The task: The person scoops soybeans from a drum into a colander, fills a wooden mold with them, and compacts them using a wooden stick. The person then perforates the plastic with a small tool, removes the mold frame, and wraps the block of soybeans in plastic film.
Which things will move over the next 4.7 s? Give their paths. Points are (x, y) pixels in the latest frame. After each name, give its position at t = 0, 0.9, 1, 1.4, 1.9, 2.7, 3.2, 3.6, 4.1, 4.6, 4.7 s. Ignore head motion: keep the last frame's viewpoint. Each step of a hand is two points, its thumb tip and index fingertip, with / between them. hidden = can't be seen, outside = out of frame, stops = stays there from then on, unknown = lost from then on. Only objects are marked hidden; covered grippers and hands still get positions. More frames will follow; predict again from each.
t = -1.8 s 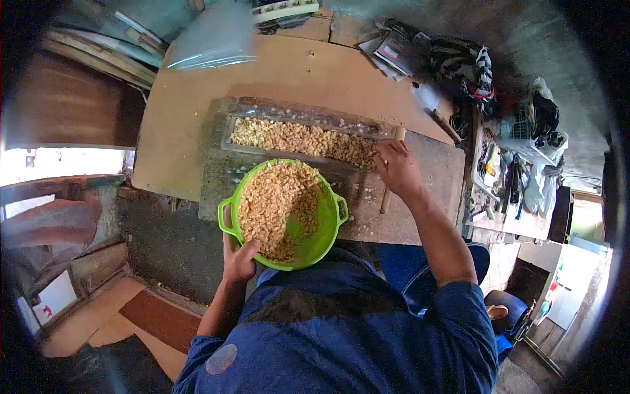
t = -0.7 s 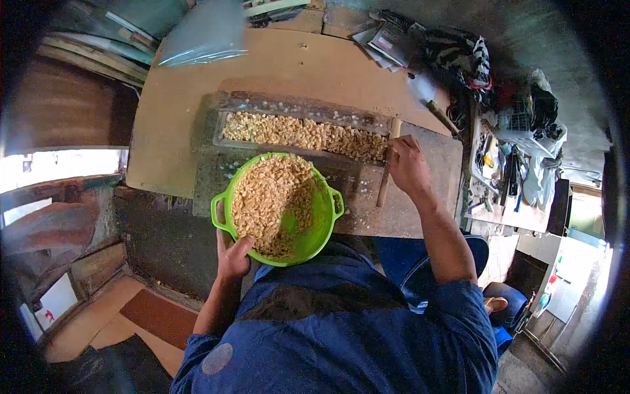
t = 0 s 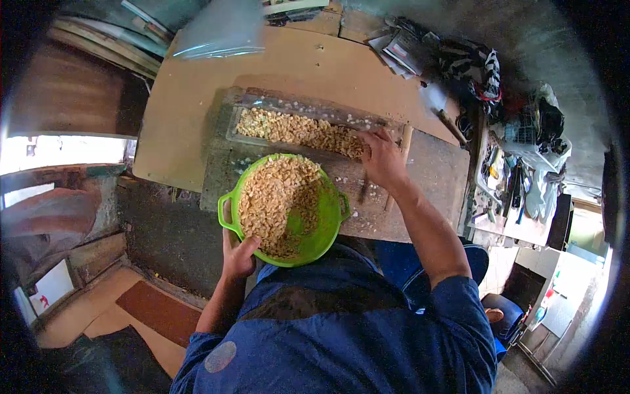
left hand: (257, 237)/(234, 197) (259, 236)/(235, 195) (259, 236)/(236, 196) (258, 232)/(238, 197) (252, 233)/(228, 194) (248, 236)/(221, 199) (248, 237)/(227, 202) (248, 240)/(224, 201) (243, 241)/(220, 207) stops
right hand: (371, 146)/(362, 133) (300, 221)/(292, 208) (300, 223)/(292, 209) (304, 208)/(300, 199) (348, 132)/(343, 125) (347, 137)/(336, 122) (344, 149)/(340, 137) (290, 224)/(281, 212) (304, 214)/(296, 203) (392, 150)/(392, 144) (392, 145)/(392, 139)

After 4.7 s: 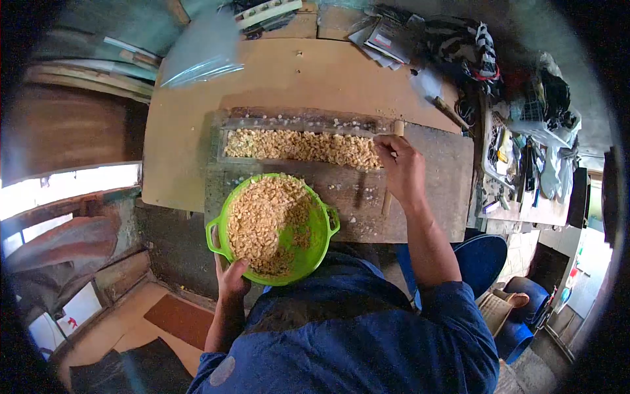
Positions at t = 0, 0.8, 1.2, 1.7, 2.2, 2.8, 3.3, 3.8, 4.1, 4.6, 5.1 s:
green plastic colander of soybeans: (274, 229) (254, 233) (226, 234) (200, 229) (177, 217) (164, 208) (152, 191) (164, 170) stops
wooden stick: (393, 168) (393, 168) (393, 168) (393, 168) (393, 168) (393, 168) (393, 168) (393, 168) (391, 173) (394, 166) (257, 175)
left hand: (242, 258)/(224, 226) (231, 262)/(214, 234) (213, 260)/(198, 230) (189, 254)/(179, 219) (167, 243)/(163, 207) (153, 234)/(151, 202) (145, 215)/(142, 195) (154, 195)/(156, 180) (157, 193)/(158, 181) (152, 207)/(151, 203) (231, 193)/(219, 163)
right hand: (378, 148)/(379, 141) (322, 131)/(319, 125) (259, 227)/(249, 214) (243, 236)/(241, 234) (275, 154)/(278, 147) (333, 150)/(336, 146) (375, 157)/(383, 154) (397, 176)/(411, 172) (387, 186)/(394, 180) (384, 189)/(392, 178) (262, 200)/(263, 199)

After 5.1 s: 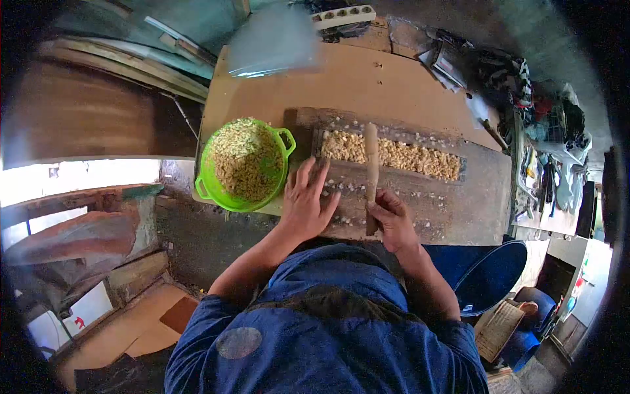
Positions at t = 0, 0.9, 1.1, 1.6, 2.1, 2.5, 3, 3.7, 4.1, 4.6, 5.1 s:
wooden stick: (372, 178) (344, 177) (345, 172) (346, 170) (336, 174) (333, 171) (367, 172) (372, 173) (369, 168) (373, 174) (382, 184)
left hand: (336, 195)/(326, 162) (333, 176)/(319, 146) (331, 175)/(318, 146) (332, 180)/(321, 150) (329, 176)/(319, 148) (324, 174)/(315, 146) (325, 173)/(316, 145) (326, 180)/(317, 153) (327, 183)/(318, 155) unknown
right hand: (370, 203)/(369, 202) (348, 204)/(349, 194) (348, 202)/(349, 191) (348, 197)/(350, 192) (338, 203)/(338, 196) (331, 198)/(333, 197) (367, 201)/(367, 193) (370, 201)/(373, 193) (354, 192)/(354, 187) (360, 196)/(360, 192) (377, 208)/(380, 202)

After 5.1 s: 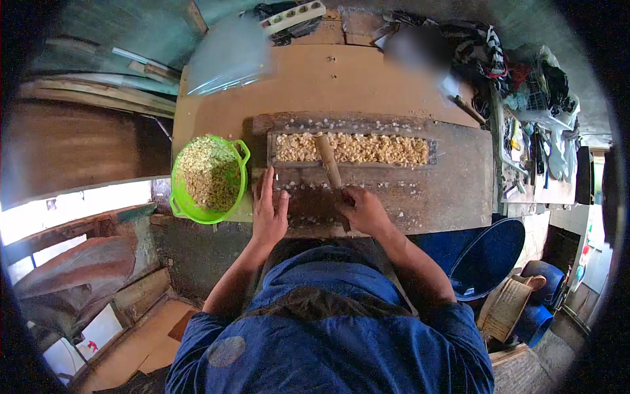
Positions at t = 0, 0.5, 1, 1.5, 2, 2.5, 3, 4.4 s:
wooden stick: (335, 180) (360, 175) (384, 177) (401, 180) (405, 177) (420, 178) (434, 183) (429, 199)
left hand: (285, 192)/(270, 168) (290, 200)/(274, 177) (298, 204)/(280, 180) unknown
right hand: (340, 204)/(344, 197) (357, 200)/(360, 196) (373, 201)/(374, 200) (396, 203)/(398, 199) (404, 201)/(404, 198) (416, 198)/(415, 196) (432, 201)/(432, 203) (430, 222)/(431, 221)

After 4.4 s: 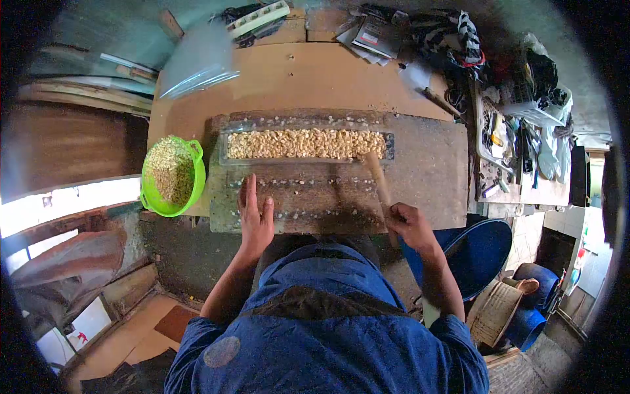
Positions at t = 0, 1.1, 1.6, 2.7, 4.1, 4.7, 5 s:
wooden stick: (384, 196) (397, 181) (398, 189) (399, 181) (414, 185) stops
left hand: (269, 199)/(253, 175) (273, 198)/(256, 176) (277, 200)/(261, 176) (316, 202)/(307, 173) (347, 186)/(343, 156) (272, 211)/(258, 184) (251, 209)/(237, 183)
right hand: (385, 221)/(387, 220) (397, 202)/(397, 201) (400, 213)/(400, 210) (403, 201)/(401, 200) (418, 202)/(417, 202) (352, 155)/(345, 143) (341, 165)/(329, 152)

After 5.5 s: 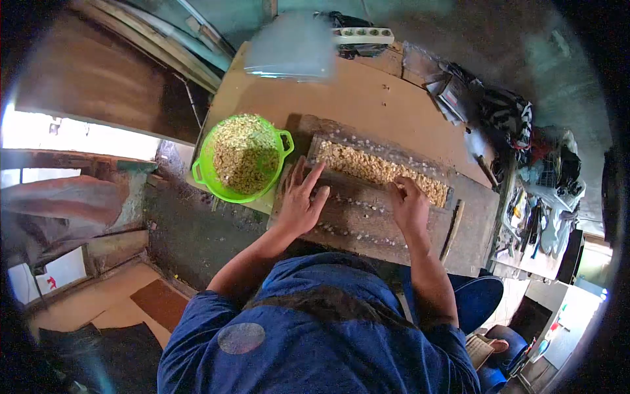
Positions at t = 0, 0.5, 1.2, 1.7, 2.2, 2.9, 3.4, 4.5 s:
left hand: (327, 190)/(322, 162) (340, 186)/(330, 154) (329, 205)/(327, 177) (317, 196)/(315, 170) (326, 179)/(328, 151) stops
right hand: (396, 189)/(396, 180) (389, 181)/(391, 170) (333, 175)/(333, 155) (321, 175)/(324, 150) (365, 176)/(371, 153) (431, 204)/(449, 193) (423, 207)/(442, 191) (421, 213)/(437, 194)

